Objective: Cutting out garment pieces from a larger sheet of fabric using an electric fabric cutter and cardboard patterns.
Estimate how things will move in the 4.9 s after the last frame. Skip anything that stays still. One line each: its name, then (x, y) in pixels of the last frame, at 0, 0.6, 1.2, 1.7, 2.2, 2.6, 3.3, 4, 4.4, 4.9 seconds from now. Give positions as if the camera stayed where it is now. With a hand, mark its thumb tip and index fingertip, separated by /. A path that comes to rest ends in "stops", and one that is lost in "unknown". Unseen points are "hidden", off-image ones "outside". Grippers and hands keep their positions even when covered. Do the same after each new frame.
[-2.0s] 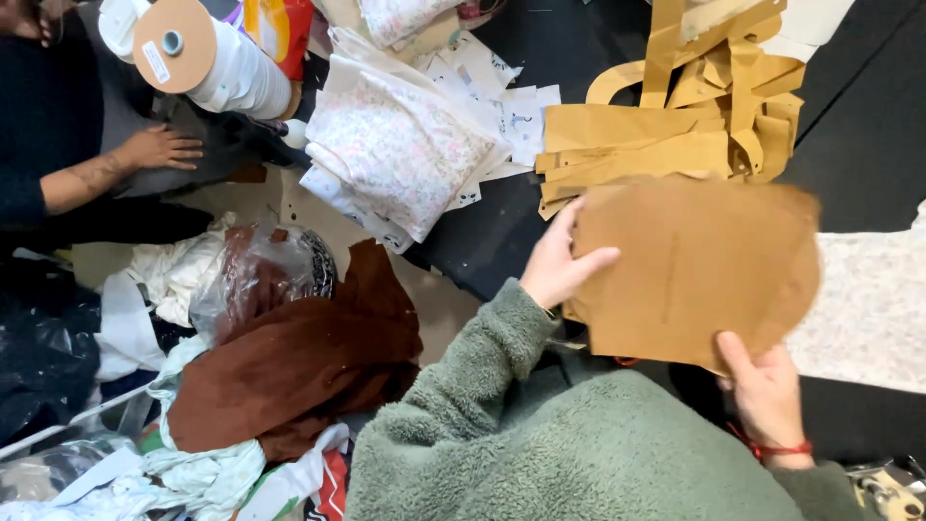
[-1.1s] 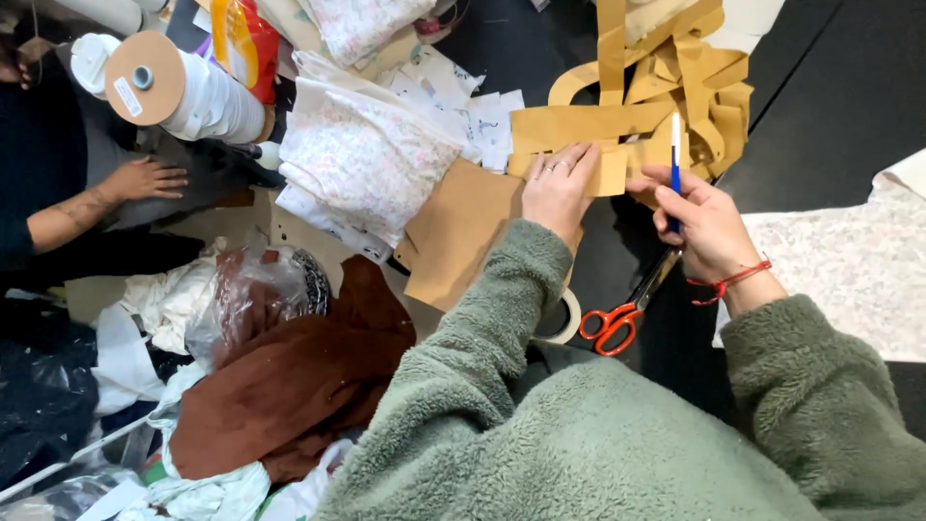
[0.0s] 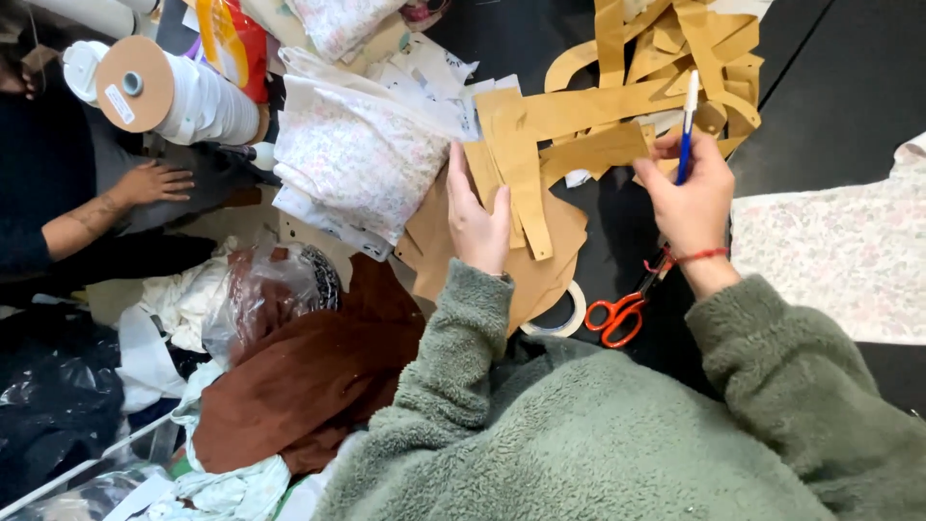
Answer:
blue and white pen: (687, 133) (907, 240) (813, 239) (799, 228) (800, 229) (823, 225) (825, 244) (824, 296) (806, 305) (817, 271)
bunch of long yellow cardboard patterns: (509, 166) (533, 186) stops
small tapered yellow cardboard pattern: (598, 151) (852, 313) (763, 289) (756, 278) (762, 275) (768, 273) (754, 272) (754, 272) (754, 272) (753, 281)
left hand: (506, 186)/(457, 142) (676, 259)/(690, 248) (673, 288)/(700, 291) (708, 316)/(732, 315) (731, 303)/(759, 280) (733, 308)/(759, 278) (737, 320)/(766, 271) (731, 321)/(748, 284) (728, 321)/(753, 279) (730, 330)/(757, 272)
right hand: (642, 161)/(664, 151) (862, 258)/(862, 248) (781, 253)/(789, 249) (775, 242)/(785, 237) (778, 241)/(787, 236) (811, 240)/(813, 236) (771, 238)/(778, 234) (790, 265)/(799, 259) (784, 269)/(792, 260) (770, 283)/(770, 279)

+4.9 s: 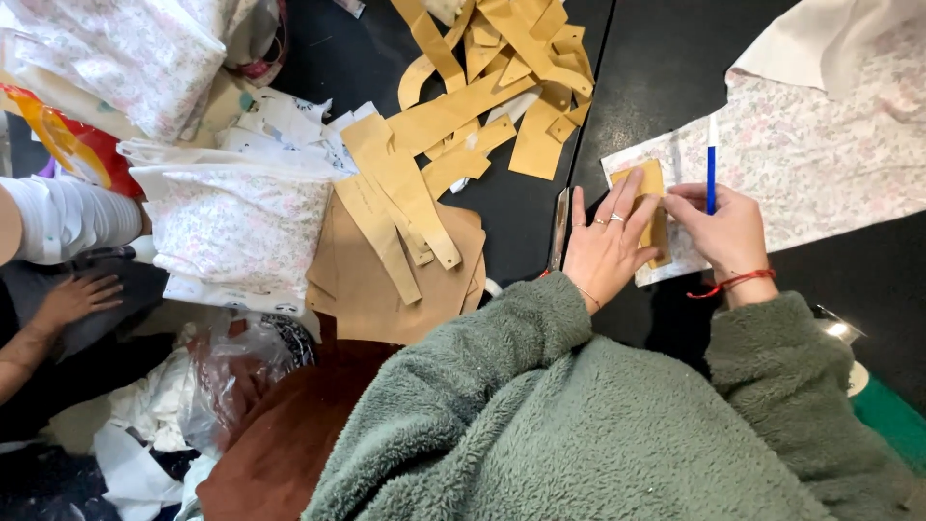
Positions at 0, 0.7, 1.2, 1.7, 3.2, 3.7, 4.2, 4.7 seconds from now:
blue and white pen: (710, 171) (759, 162) (754, 163) (750, 159) (755, 190) (866, 218) (869, 295) (873, 378)
small tapered yellow cardboard pattern: (645, 205) (705, 199) (703, 198) (700, 194) (683, 206) (683, 206) (687, 235) (608, 54)
green electric fabric cutter: (877, 402) (877, 402) (877, 402) (877, 402) (877, 402) (877, 402) (877, 402) outside
left hand: (653, 256)/(652, 193) (660, 251)/(665, 198) (673, 237)/(690, 188) (673, 237)/(689, 188) (679, 243)/(685, 196) (672, 225)/(678, 184) (674, 204)/(667, 191) (601, 197)/(582, 172)
right hand: (673, 198)/(674, 193) (716, 190)/(729, 186) (709, 188)/(725, 187) (708, 184)/(725, 184) (718, 166)/(720, 156) (802, 212)/(806, 214) unknown

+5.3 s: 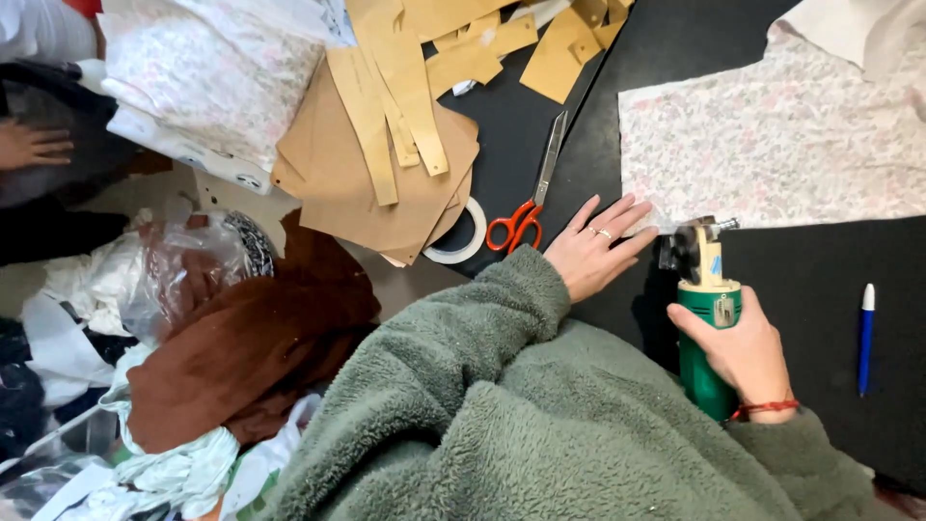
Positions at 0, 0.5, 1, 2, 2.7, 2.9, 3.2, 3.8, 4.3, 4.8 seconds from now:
green electric fabric cutter: (709, 316) (665, 270) (670, 229) (677, 131) (722, 217) (659, 281) (697, 261) (690, 219) (709, 189) (727, 150)
left hand: (629, 262)/(653, 225) (631, 255)/(652, 229) (635, 246)/(653, 224) (632, 240)/(649, 217) (634, 241)/(660, 208) (654, 248)/(680, 194) (652, 243)/(675, 207) (656, 241)/(676, 214) stops
right hand: (675, 312)/(721, 299) (680, 292)/(714, 276) (686, 250)/(718, 231) (681, 150)/(703, 143) (752, 250)/(776, 221) (729, 322)/(753, 297) (726, 304)/(751, 279) (729, 279)/(752, 258) (735, 241)/(754, 222) (738, 196)/(760, 178)

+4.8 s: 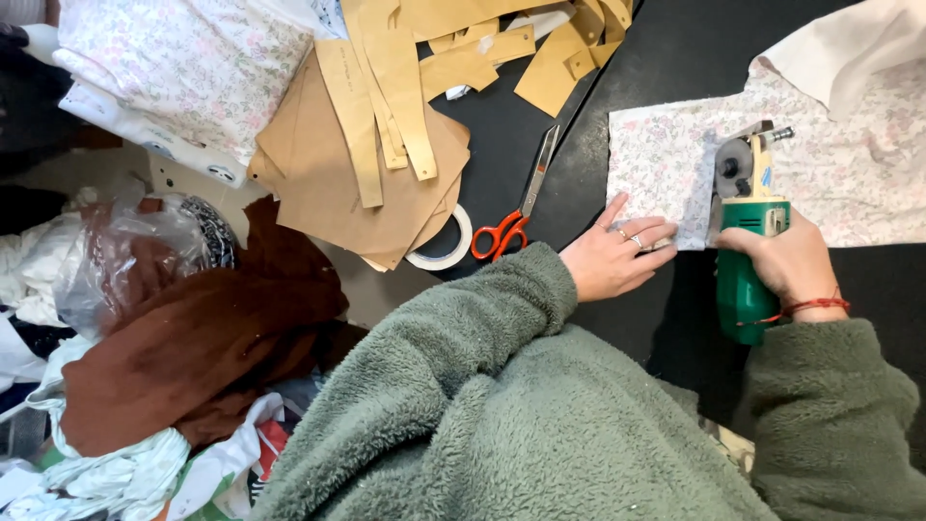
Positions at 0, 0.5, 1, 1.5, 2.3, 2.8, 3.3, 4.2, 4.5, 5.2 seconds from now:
green electric fabric cutter: (751, 229) (758, 178) (767, 144) (733, 375) (730, 327) (724, 306) (724, 298) (756, 302) (690, 301) (677, 274)
cut floral fabric strip: hidden hidden (628, 173) (628, 173) (628, 173) (628, 173) (628, 173) (584, 222) (567, 218) (568, 215)
cut floral fabric strip: hidden hidden (686, 195) (651, 268) (648, 264) (639, 272) (640, 282) (612, 296) stops
left hand: (647, 273)/(670, 248) (646, 270)/(666, 250) (655, 265)/(674, 250) (592, 306)/(602, 306) (627, 295)/(656, 281) (629, 298)/(654, 287) (634, 298)/(646, 284) (525, 259)/(523, 257) (571, 254)/(584, 228) (591, 252)/(607, 230)
right hand: (723, 237)/(743, 220) (729, 188)/(748, 176) (744, 155)/(773, 132) (707, 387)/(731, 347) (708, 346)/(727, 305) (702, 328)/(722, 287) (703, 320)/(724, 277) (723, 321)/(751, 281) (670, 321)/(691, 284) (652, 294)/(680, 258)

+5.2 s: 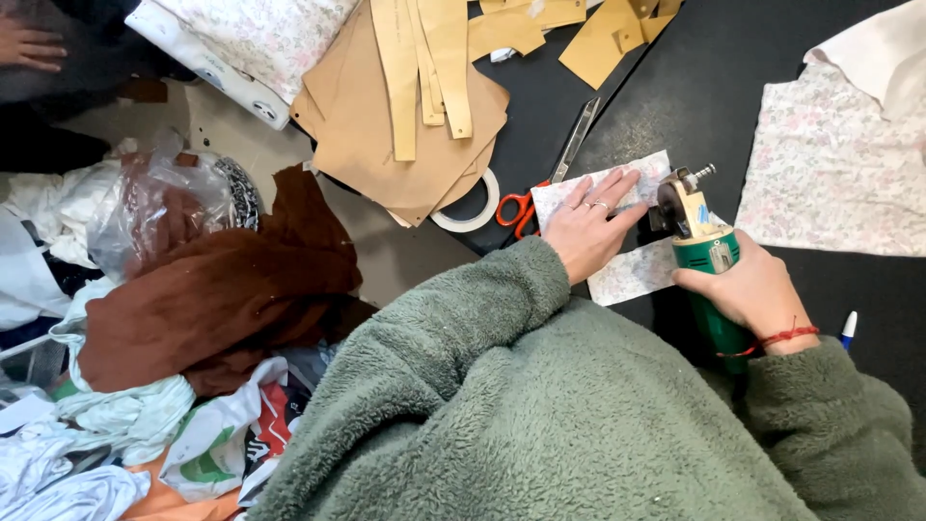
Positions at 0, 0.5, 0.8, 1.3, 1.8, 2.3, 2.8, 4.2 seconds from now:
green electric fabric cutter: (708, 258) (706, 234) (703, 226) (700, 216) (698, 202) (858, 322) hidden hidden
cut floral fabric strip: (602, 188) (599, 186) (594, 188) (591, 190) (592, 189) (558, 187) (572, 171) (631, 171)
cut floral fabric strip: (635, 272) (635, 272) (635, 272) (635, 272) (635, 272) (635, 272) (635, 272) (644, 183)
left hand: (622, 228)/(642, 204) (624, 227)/(639, 206) (623, 228)/(639, 207) (621, 230)/(637, 209) (622, 233)/(638, 207) (654, 187)/(651, 156) (698, 204)/(708, 188) (628, 177)/(621, 135)
right hand: (680, 274)/(712, 243) (681, 255)/(713, 229) (676, 247)/(704, 218) (673, 238)/(701, 208) (671, 223)/(704, 192) (805, 320)/(857, 314) unknown

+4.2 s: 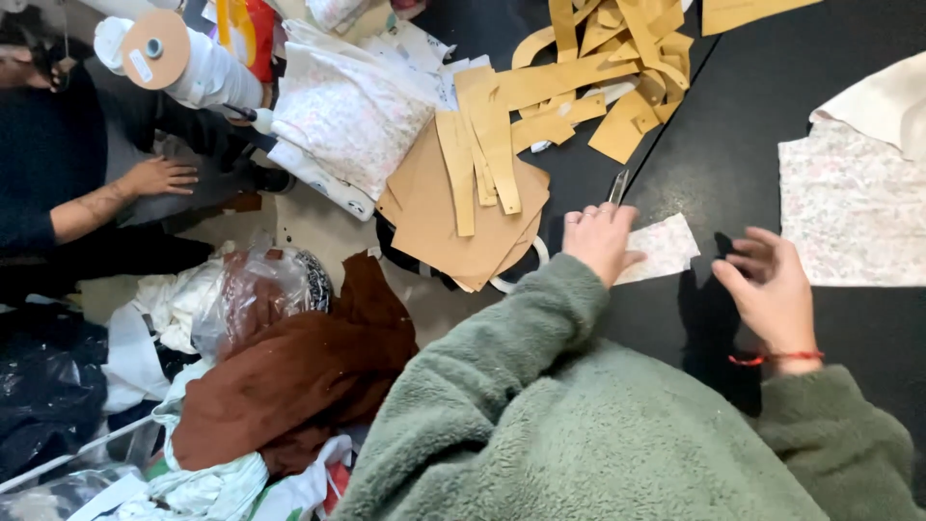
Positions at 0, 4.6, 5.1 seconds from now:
large floral fabric sheet: (861, 185) outside (888, 265)
cut floral fabric strip: (645, 249) (514, 159) (514, 159)
cut floral fabric strip: (657, 260) (522, 203) (522, 203)
left hand: (641, 256)/(630, 221) (726, 406)/(714, 389) (725, 186)/(723, 176)

